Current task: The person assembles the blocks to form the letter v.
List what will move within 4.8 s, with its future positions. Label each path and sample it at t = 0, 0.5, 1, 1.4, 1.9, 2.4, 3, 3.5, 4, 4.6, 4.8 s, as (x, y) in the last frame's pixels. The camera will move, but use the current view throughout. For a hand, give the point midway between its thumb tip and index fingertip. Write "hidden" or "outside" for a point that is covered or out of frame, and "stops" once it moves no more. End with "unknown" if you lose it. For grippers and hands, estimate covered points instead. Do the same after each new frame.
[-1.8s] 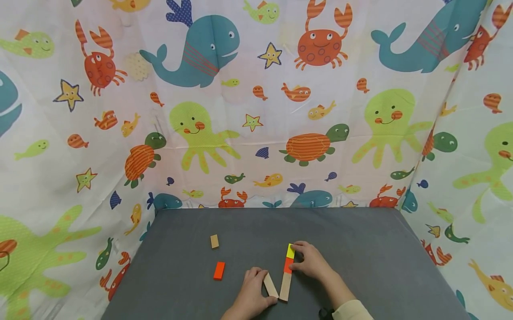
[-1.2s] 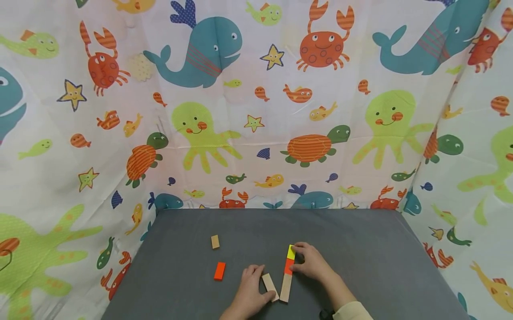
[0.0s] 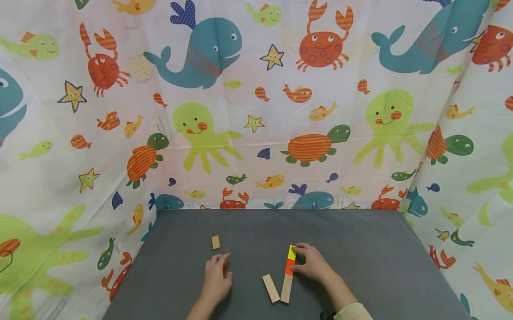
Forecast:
red rectangular block: (220, 272) (221, 271) (221, 274) (225, 275) (226, 270) (228, 267) (233, 264) (238, 262) (244, 262) (249, 261) (251, 260)
left hand: (234, 261) (223, 270) (225, 271) (230, 274) (231, 268) (234, 266) (239, 263) (243, 260) (249, 261) (254, 259) (256, 259)

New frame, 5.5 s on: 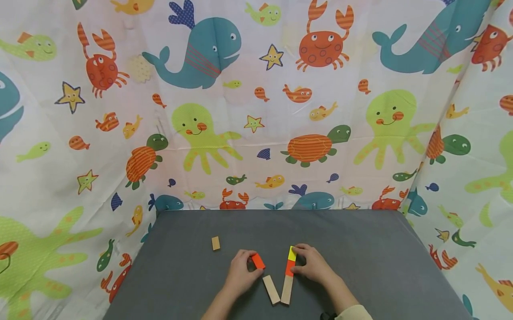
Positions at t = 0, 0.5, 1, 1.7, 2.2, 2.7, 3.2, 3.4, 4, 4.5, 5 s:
left hand: (263, 260) (266, 262) (266, 264) (267, 266) (268, 267) (266, 264) (265, 263) (259, 260) (241, 254) (230, 247) (224, 242)

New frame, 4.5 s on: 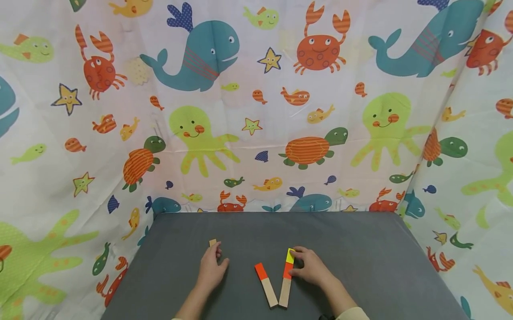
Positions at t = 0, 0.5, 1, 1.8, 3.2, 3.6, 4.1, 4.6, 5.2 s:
short plain wooden block: (212, 244) (212, 244) (213, 245) (215, 248) (236, 248) (240, 245) (248, 249) (252, 253) (255, 256)
left hand: (227, 250) (222, 244) (221, 243) (217, 244) (241, 246) (245, 243) (253, 247) (257, 251) (260, 254)

